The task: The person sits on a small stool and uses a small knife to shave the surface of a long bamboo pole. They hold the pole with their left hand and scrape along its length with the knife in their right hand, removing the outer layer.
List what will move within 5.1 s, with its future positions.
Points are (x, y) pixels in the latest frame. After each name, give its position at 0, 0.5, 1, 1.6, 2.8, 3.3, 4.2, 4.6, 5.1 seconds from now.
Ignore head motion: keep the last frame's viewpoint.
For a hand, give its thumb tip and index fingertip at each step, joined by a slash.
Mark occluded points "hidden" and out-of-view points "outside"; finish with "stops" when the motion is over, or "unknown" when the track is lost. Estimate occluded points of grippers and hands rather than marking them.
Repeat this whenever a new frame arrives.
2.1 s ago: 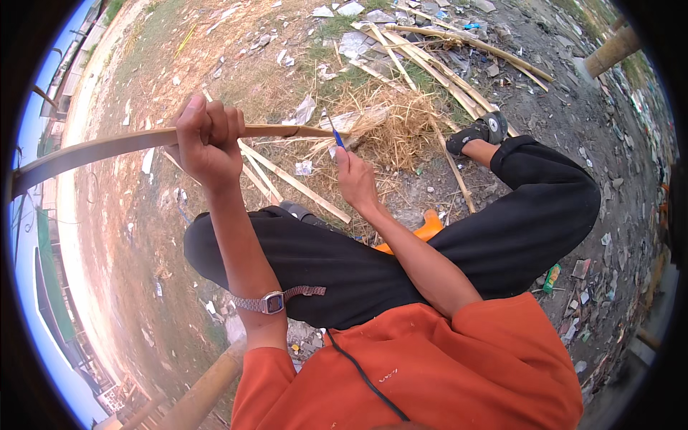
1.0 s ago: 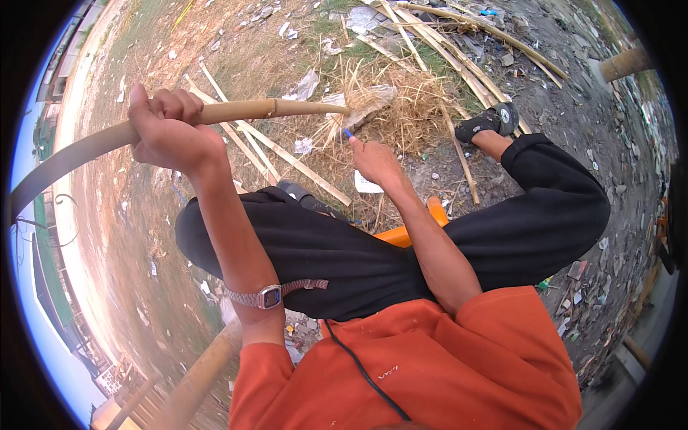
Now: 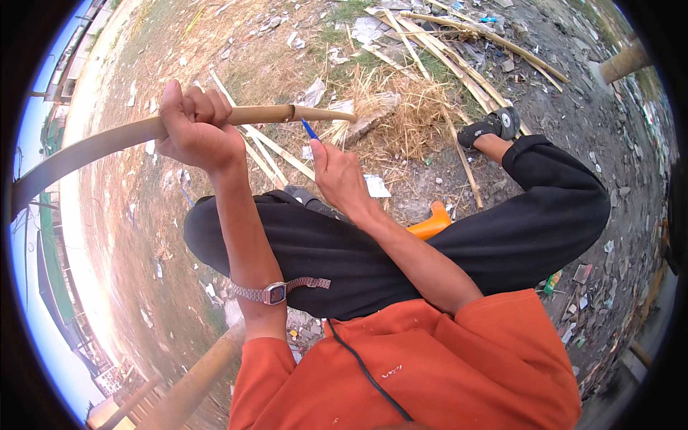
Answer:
long bamboo strip: (193, 120) (196, 115) (206, 113) (207, 107) (211, 115) (195, 118) (205, 108) (207, 115) (214, 103)
small blue-handled knife: (306, 127) (344, 136) (323, 114) (349, 117) (344, 128) (334, 132) (338, 120) (330, 126) (374, 161)
left hand: (172, 81)/(184, 127) (171, 85)/(182, 130) (181, 74)/(190, 122) (186, 69)/(192, 118) (194, 84)/(197, 125) (182, 87)/(187, 124) (190, 77)/(191, 116) (193, 86)/(192, 122) (195, 78)/(194, 113)
right hand: (316, 143)/(323, 162) (343, 142)/(346, 162) (338, 131)/(340, 155) (355, 133)/(354, 156) (349, 138)/(354, 160) (339, 141)/(346, 160) (343, 136)/(347, 160) (340, 139)/(346, 161) (365, 151)/(369, 170)

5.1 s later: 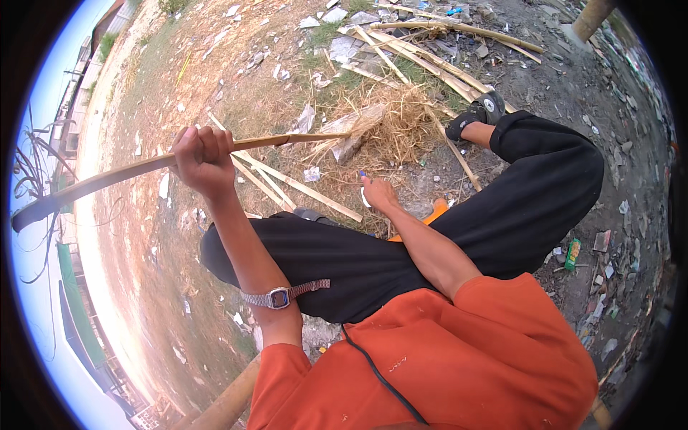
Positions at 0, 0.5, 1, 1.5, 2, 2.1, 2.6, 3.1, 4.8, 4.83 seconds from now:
long bamboo strip: (202, 152) (202, 151) (196, 152) (200, 153) (197, 158) (199, 154) (196, 157) (197, 157) (189, 169) (187, 172)
small blue-handled knife: (362, 174) (332, 156) (320, 147) (324, 145) (334, 146) (330, 147) (351, 137) (331, 149) (331, 145) (355, 157)
left hand: (183, 135)/(188, 162) (184, 123)/(195, 157) (165, 129)/(178, 161) (174, 125)/(184, 159) (171, 129)/(184, 164) (175, 127)/(186, 162) (169, 131)/(182, 167) (172, 134)/(183, 168) (164, 157)/(176, 183) (166, 155)/(178, 181)
right hand: (351, 167)/(361, 183) (335, 164)/(343, 185) (326, 153)/(336, 177) (335, 155)/(345, 179) (339, 153)/(349, 173) (340, 157)/(351, 175) (354, 149)/(359, 154) (337, 166)/(346, 169) (348, 171)/(355, 170) (359, 173)/(365, 173)

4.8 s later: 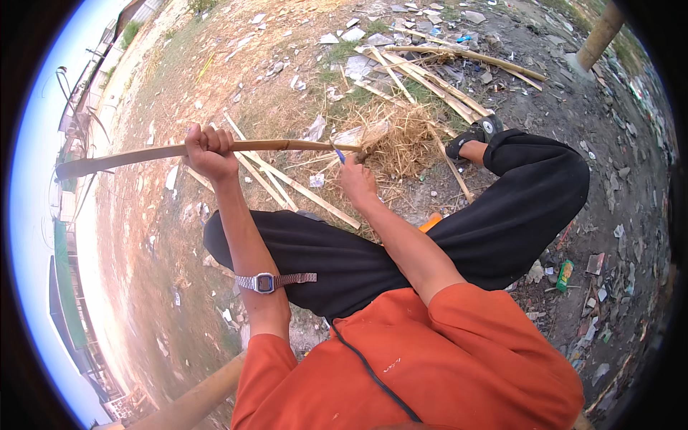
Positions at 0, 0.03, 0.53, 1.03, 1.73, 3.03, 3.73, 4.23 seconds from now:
long bamboo strip: (211, 147) (208, 150) (215, 141) (222, 136) (227, 138) (220, 137) (222, 134) (226, 136)
small blue-handled knife: (339, 154) (360, 167) (330, 157) (351, 156) (366, 161) (336, 158) (347, 149) (342, 153)
left hand: (190, 132)/(197, 157) (192, 131)/(199, 156) (199, 117)/(206, 147) (202, 111)/(208, 141) (200, 115)/(207, 146) (190, 114)/(197, 142) (202, 109)/(209, 141) (206, 116)/(211, 146)
right hand: (351, 179)/(358, 179) (361, 183)/(368, 183) (334, 166)/(341, 168) (353, 165)/(361, 171) (365, 172)/(372, 178) (342, 167)/(350, 176) (350, 156)/(355, 168) (344, 164)/(350, 172)

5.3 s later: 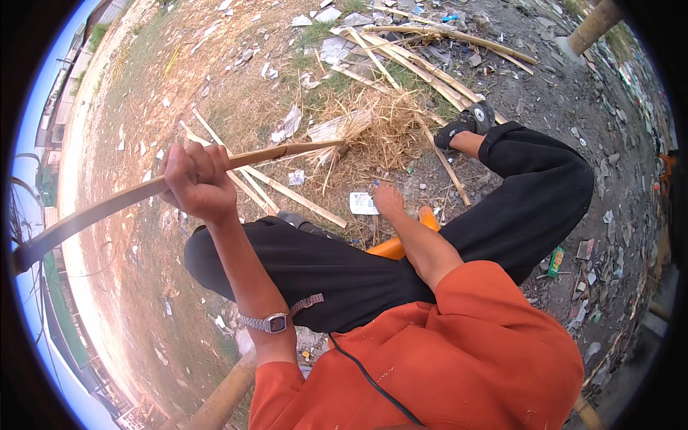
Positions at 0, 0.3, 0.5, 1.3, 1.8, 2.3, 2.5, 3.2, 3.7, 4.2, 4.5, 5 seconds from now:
long bamboo strip: (197, 172) (194, 155) (194, 154) (201, 152) (180, 145) (171, 142) (174, 149) (176, 147) (175, 147) (193, 148) (191, 156) (188, 162)
small blue-handled knife: (376, 183) (334, 145) (346, 165) (342, 152) (330, 142) (329, 143) (330, 140) (338, 145) (351, 151) (327, 159) (315, 154) (319, 146)
left hand: (171, 147)/(184, 182) (152, 131)/(170, 170) (157, 127)/(175, 169) (156, 131)/(173, 170) (151, 118)/(161, 153) (138, 128)/(154, 151) (150, 120)/(158, 157) (151, 116)/(161, 155) (149, 121)/(160, 158) (164, 135)/(168, 161) (173, 145)/(176, 168) (177, 146)/(177, 169)
right hand: (378, 181)/(384, 178) (340, 155)/(346, 157) (348, 168)/(354, 171) (345, 160)/(350, 162) (335, 149)/(340, 152) (332, 151)/(339, 153) (337, 149)/(343, 152) (343, 155)/(350, 157) (354, 156)/(361, 158) (329, 168)/(338, 172) (318, 164)/(327, 167) (324, 158)/(335, 161)

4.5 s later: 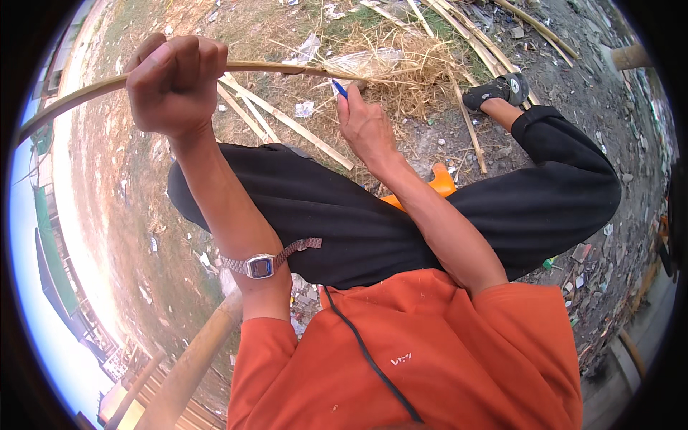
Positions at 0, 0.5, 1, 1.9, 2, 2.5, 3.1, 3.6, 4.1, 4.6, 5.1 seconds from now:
small blue-handled knife: (338, 87) (343, 79) (353, 91) (353, 85) (349, 83) (363, 87) (376, 93) (357, 77) (362, 71) stops
left hand: (159, 53)/(161, 85) (164, 55)/(162, 87) (175, 59)/(169, 92) (172, 46)/(166, 79) (161, 58)/(159, 88) (169, 46)/(162, 79) (174, 46)/(165, 79) (158, 47)/(155, 81) (157, 51)/(154, 87) (172, 42)/(161, 74) (165, 56)/(158, 86)
right hand: (339, 99)/(349, 104) (347, 93)/(359, 99) (353, 100)/(362, 104) (357, 92)/(363, 103) (354, 87)/(360, 98) (365, 94)/(372, 102) (377, 97)/(386, 102) (358, 87)/(365, 90) (365, 81)/(368, 86) stops

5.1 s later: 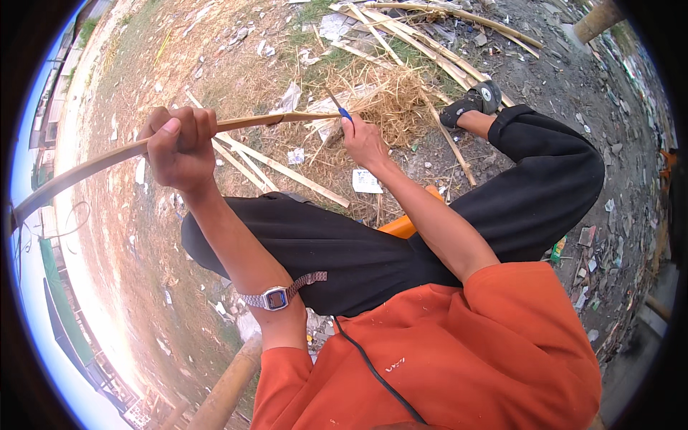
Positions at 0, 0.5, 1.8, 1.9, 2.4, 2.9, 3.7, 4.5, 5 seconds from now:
long bamboo strip: (183, 133) (194, 121) (185, 134) (185, 141) (257, 44) hidden hidden outside outside
small blue-handled knife: (343, 112) (336, 118) (330, 111) (328, 117) (327, 106) outside (441, 61) (449, 61) outside
split bamboo strip: hidden hidden (436, 47) (436, 47) (436, 47) (436, 47) (436, 47) (429, 43) outside
left hand: (170, 121)/(167, 146) (172, 113)/(166, 136) (137, 114)/(144, 146) (126, 122)/(136, 142) (132, 138)/(126, 148) (144, 142)/(140, 141) (169, 128)/(173, 126) (186, 111)/(192, 111) (159, 101)/(167, 94)
right hand: (346, 122)/(352, 126) (345, 128)/(348, 130) (322, 124)/(330, 110) (323, 130)/(334, 119) (315, 117)/(329, 125) outside (441, 69)/(444, 66) (455, 70)/(457, 65) outside

